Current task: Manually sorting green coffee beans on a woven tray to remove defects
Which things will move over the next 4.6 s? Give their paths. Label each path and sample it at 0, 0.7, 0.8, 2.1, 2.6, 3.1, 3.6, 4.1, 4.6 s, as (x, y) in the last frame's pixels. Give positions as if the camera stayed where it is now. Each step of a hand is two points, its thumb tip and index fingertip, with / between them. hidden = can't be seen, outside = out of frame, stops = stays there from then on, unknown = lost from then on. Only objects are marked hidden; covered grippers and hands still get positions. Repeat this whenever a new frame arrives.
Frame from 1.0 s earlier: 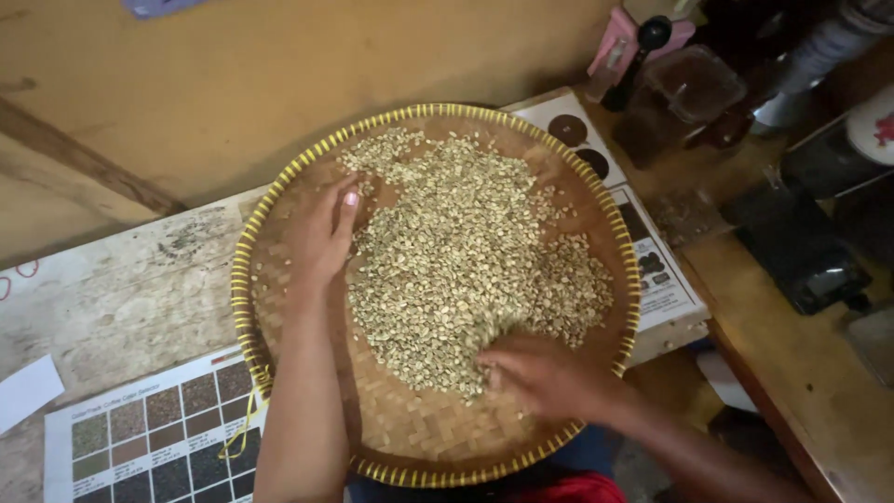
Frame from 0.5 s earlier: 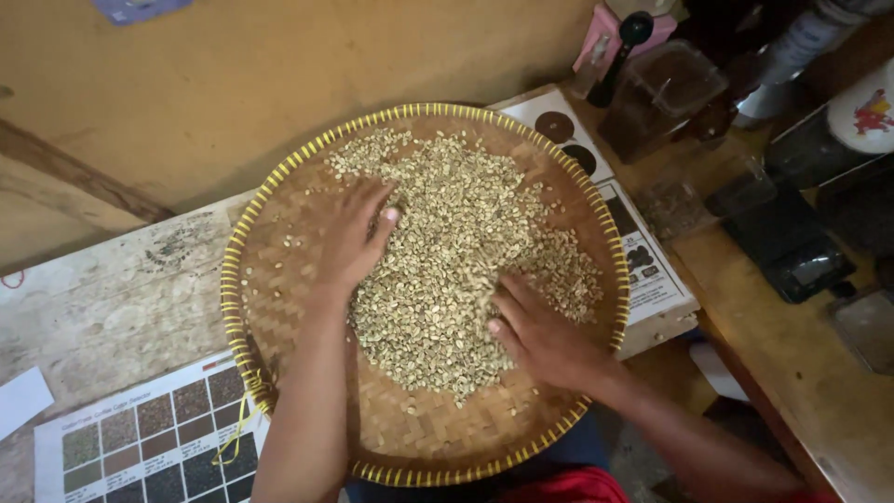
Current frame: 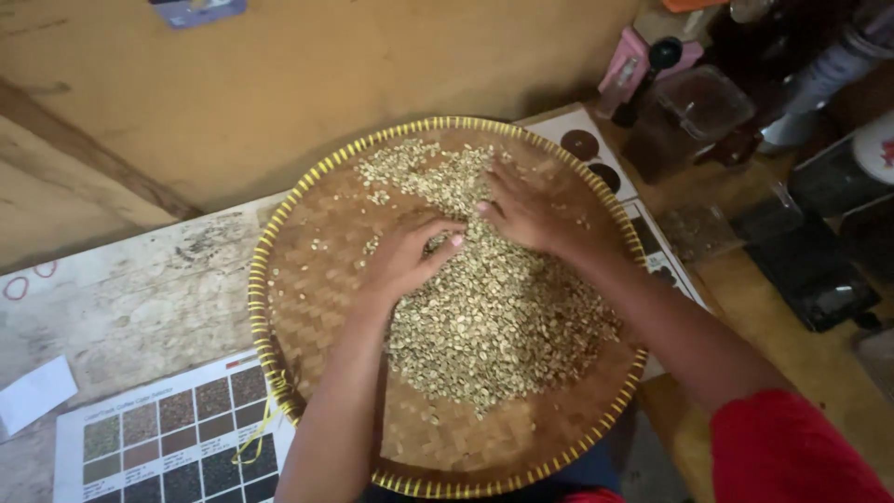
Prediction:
pile of green coffee beans: (489, 296) (469, 284) (470, 287) (477, 295) (472, 290) (475, 291) (472, 290) (480, 286) (481, 287)
left hand: (463, 242)/(465, 229) (362, 199)/(368, 181) (372, 201)/(375, 185) (423, 286)/(433, 276) (406, 277)/(408, 261) (411, 286)/(412, 266) stops
right hand: (474, 207)/(480, 171) (438, 304)/(428, 293) (460, 325)/(446, 312) (520, 293)/(499, 272) (503, 288)/(512, 285) (496, 301)/(488, 268) (519, 278)/(505, 270) (528, 267)/(516, 248) (531, 264)/(520, 255)

